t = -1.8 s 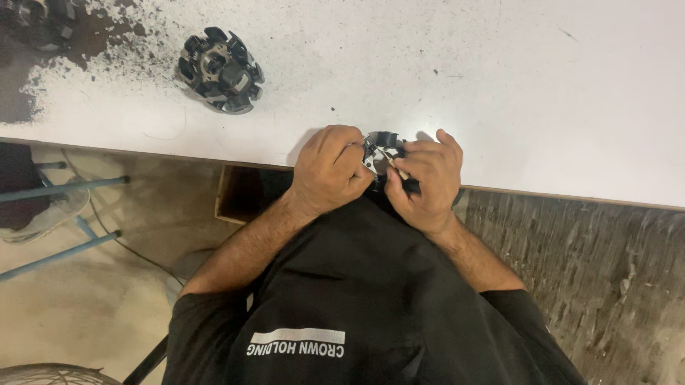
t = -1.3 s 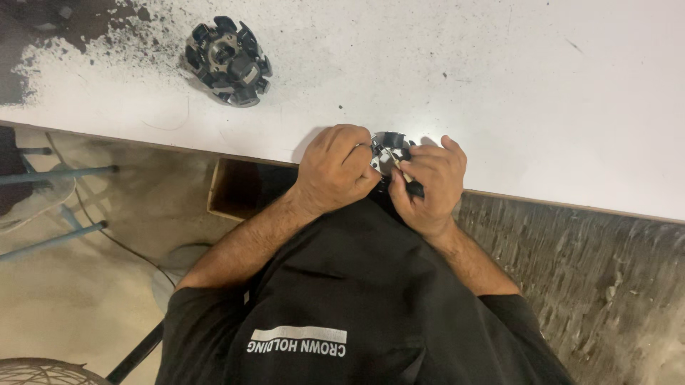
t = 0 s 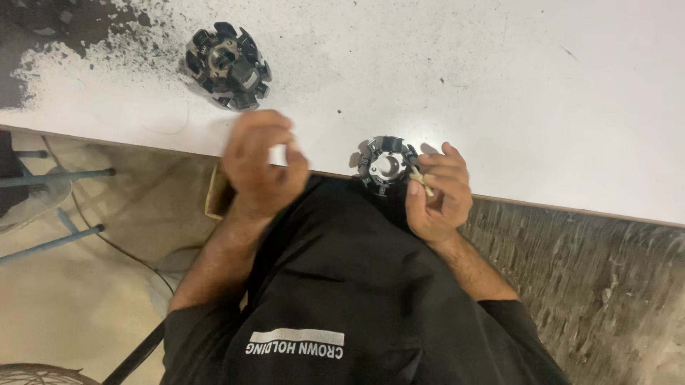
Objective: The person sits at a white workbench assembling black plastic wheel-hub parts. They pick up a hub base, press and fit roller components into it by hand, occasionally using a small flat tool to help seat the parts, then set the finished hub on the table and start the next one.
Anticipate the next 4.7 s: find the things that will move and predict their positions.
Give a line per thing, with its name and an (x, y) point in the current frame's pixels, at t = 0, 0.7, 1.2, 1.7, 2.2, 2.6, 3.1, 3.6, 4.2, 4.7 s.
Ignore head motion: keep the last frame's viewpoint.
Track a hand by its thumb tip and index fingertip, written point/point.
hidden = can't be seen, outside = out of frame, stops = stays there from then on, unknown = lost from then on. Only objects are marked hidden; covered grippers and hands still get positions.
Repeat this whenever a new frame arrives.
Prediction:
black wheel hub with metal centre: (387, 166) (387, 165) (440, 128) (478, 112) stops
black wheel hub with metal centre: (223, 59) (223, 59) (223, 59) (231, 68) (347, 150) (372, 153) stops
small flat blade with taped handle: (421, 180) (407, 163) (454, 118) (394, 148) (428, 150) (429, 145) (406, 160) (398, 175) stops
left hand: (286, 146)/(284, 142) (240, 137)/(229, 120) (212, 98)/(143, 43) (226, 91)/(246, 13) (363, 183)/(350, 108) (380, 171)/(382, 137) (378, 160)/(374, 141) (370, 162)/(368, 149) (372, 167)/(372, 156) (371, 155)/(366, 150)
right hand: (413, 175)/(427, 176) (395, 185)/(397, 171) (424, 150)/(444, 126) (379, 189)/(386, 163) (423, 172)/(425, 159) (422, 165)/(428, 159) (398, 161)/(412, 149) (391, 173)/(400, 167) (388, 172)/(394, 163) (389, 171)/(396, 163)

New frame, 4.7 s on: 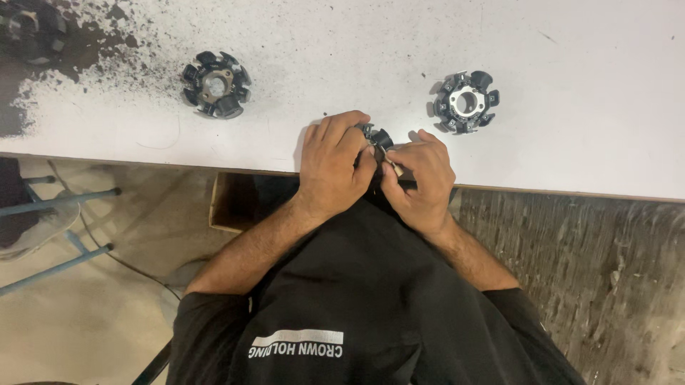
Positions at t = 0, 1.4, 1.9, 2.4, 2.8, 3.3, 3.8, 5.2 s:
black wheel hub with metal centre: (367, 153) (363, 149) (363, 151) (368, 154) (367, 156) (369, 154) (371, 152) (478, 97)
black wheel hub with metal centre: (215, 84) (215, 84) (215, 84) (215, 84) (215, 84) (215, 84) (215, 84) (399, 153)
small flat blade with taped handle: (394, 166) (408, 142) (398, 150) (398, 158) (386, 153) (381, 157) (380, 153) (423, 145)
left hand: (368, 151)/(362, 145) (348, 135)/(341, 106) (357, 140)/(355, 131) (359, 141)/(359, 126) (357, 147)/(355, 137) (353, 150)/(351, 149) (351, 149)/(351, 148) (380, 174)/(398, 127)
right hand: (386, 165)/(391, 155) (405, 145)/(418, 136) (388, 146)/(397, 137) (391, 157)/(397, 149) (381, 159)/(387, 152) (380, 163)/(382, 155) (380, 159)/(382, 152) (422, 152)/(431, 146)

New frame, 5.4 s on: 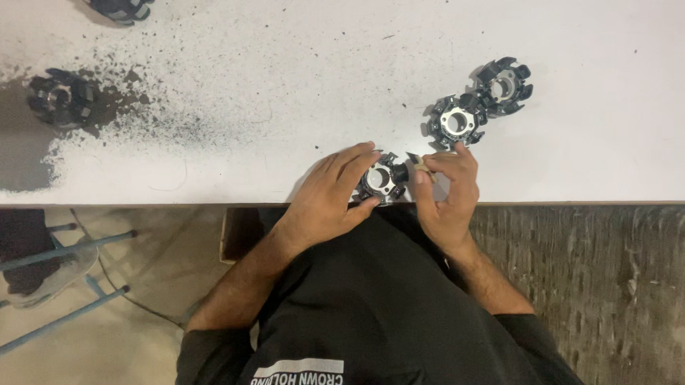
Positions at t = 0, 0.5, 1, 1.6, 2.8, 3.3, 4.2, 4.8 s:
black wheel hub with metal centre: (380, 178) (376, 179) (366, 177) (357, 166) (358, 166) (358, 166) (357, 173) (355, 176)
small flat blade with taped handle: (421, 164) (406, 172) (383, 159) (381, 178) (384, 177) (379, 176) (386, 166) (384, 167)
left hand: (376, 204)/(376, 153) (370, 183)/(364, 174) (363, 207)/(366, 191) (357, 171)/(352, 159) (355, 165)/(352, 156) (353, 163)/(350, 156) (351, 165)/(346, 150) (343, 179)/(348, 169)
right hand: (421, 171)/(429, 164) (403, 174)/(411, 166) (380, 166)/(386, 156) (377, 179)/(383, 170) (376, 177)/(381, 168) (375, 175)/(377, 168) (378, 165)/(387, 159) (376, 166)/(384, 160)

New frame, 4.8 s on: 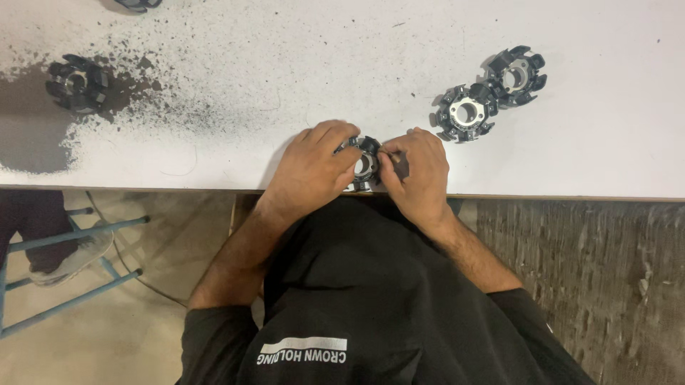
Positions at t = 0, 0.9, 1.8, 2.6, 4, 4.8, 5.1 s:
black wheel hub with metal centre: (360, 164) (357, 169) (361, 171) (361, 170) (405, 123) (483, 96) (476, 110)
small flat blade with taped handle: (390, 156) (388, 159) (376, 171) (381, 175) (409, 146) (359, 121) (359, 121)
left hand: (349, 167)/(354, 157) (345, 156)/(341, 149) (347, 163)/(345, 155) (344, 161)/(343, 160) (228, 132)/(220, 131) stops
right hand: (381, 155)/(390, 149) (378, 158)/(386, 153) (372, 176)/(375, 169) (376, 174)/(378, 168) (409, 148)/(415, 142) (440, 120)/(478, 115) (437, 132)/(470, 126)

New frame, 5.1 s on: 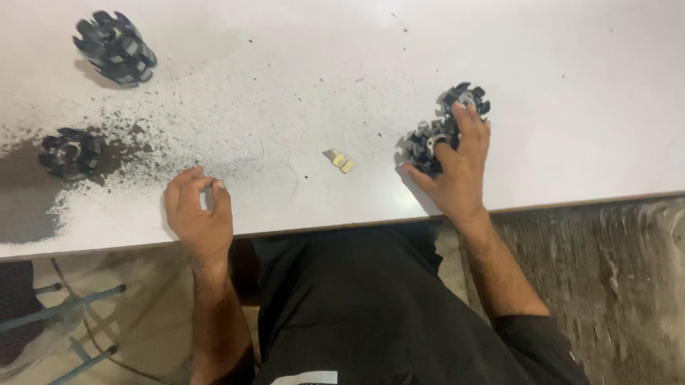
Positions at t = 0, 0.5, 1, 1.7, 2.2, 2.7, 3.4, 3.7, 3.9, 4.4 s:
black wheel hub with metal centre: (463, 104) (458, 112) (472, 139) hidden hidden hidden hidden hidden hidden hidden
black wheel hub with metal centre: (425, 153) (466, 103) (481, 134) hidden hidden hidden hidden hidden hidden hidden
black wheel hub with metal centre: (438, 143) (479, 93) (489, 130) hidden hidden hidden hidden hidden hidden hidden
small flat blade with taped handle: (339, 160) (339, 160) (339, 160) (339, 160) (339, 160) (339, 161) (410, 158) (416, 158) (411, 165) (412, 158)
black wheel hub with metal centre: (106, 36) (106, 36) (106, 36) (106, 36) (106, 36) (106, 36) (106, 36) (110, 32) (129, 43) (192, 100)
stack of black wheel hubs: (124, 60) (124, 60) (124, 60) (124, 60) (124, 60) (124, 60) (124, 60) (124, 60) (145, 66) (208, 118)
left hand: (218, 183)/(213, 182) (216, 186)/(211, 188) (209, 195)/(203, 195) (221, 189)/(210, 185) (225, 182)/(211, 168) (315, 179)/(297, 141) (131, 105)/(47, 76) outside outside (224, 142)/(197, 92)
right hand: (408, 165)/(435, 157) (430, 132)/(469, 103) (445, 166)/(483, 143) (547, 145)/(574, 141) (513, 149)/(527, 142) (349, 170)/(348, 158) (414, 168)/(421, 153) (450, 161)/(440, 138) (430, 174)/(415, 152) (419, 162)/(416, 151)

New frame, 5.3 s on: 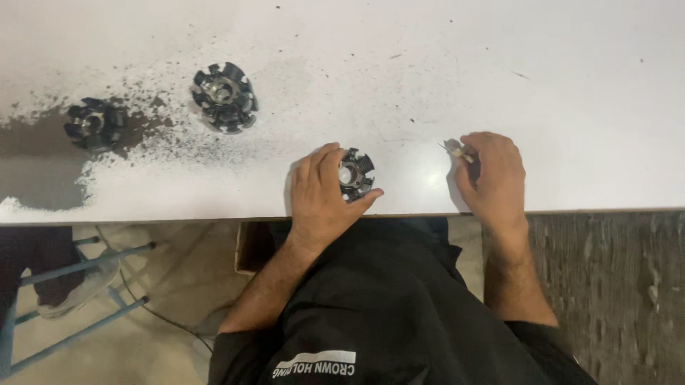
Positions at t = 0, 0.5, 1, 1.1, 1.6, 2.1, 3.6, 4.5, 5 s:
small flat blade with taped handle: (458, 151) (454, 149) (451, 145) (458, 142) (468, 149) (389, 187) (385, 184) (392, 184) (393, 180)
black wheel hub with metal centre: (349, 174) (350, 176) (344, 177) (344, 177) (355, 182) (364, 183) (366, 178) (362, 184) (365, 186)
left hand: (377, 193)/(344, 150) (370, 180)/(350, 178) (305, 172)/(294, 174) (294, 174)/(281, 168) (374, 205)/(363, 137) (365, 185)/(361, 173) (364, 181)/(361, 174) (361, 183)/(351, 166) (361, 177)/(358, 166)
right hand: (462, 162)/(467, 140) (462, 159)/(469, 150) (455, 159)/(466, 147) (462, 151)/(469, 143) (469, 158)/(483, 143) (388, 193)/(395, 182) (381, 190)/(382, 181) (384, 181)/(390, 174) (386, 180)/(390, 173)

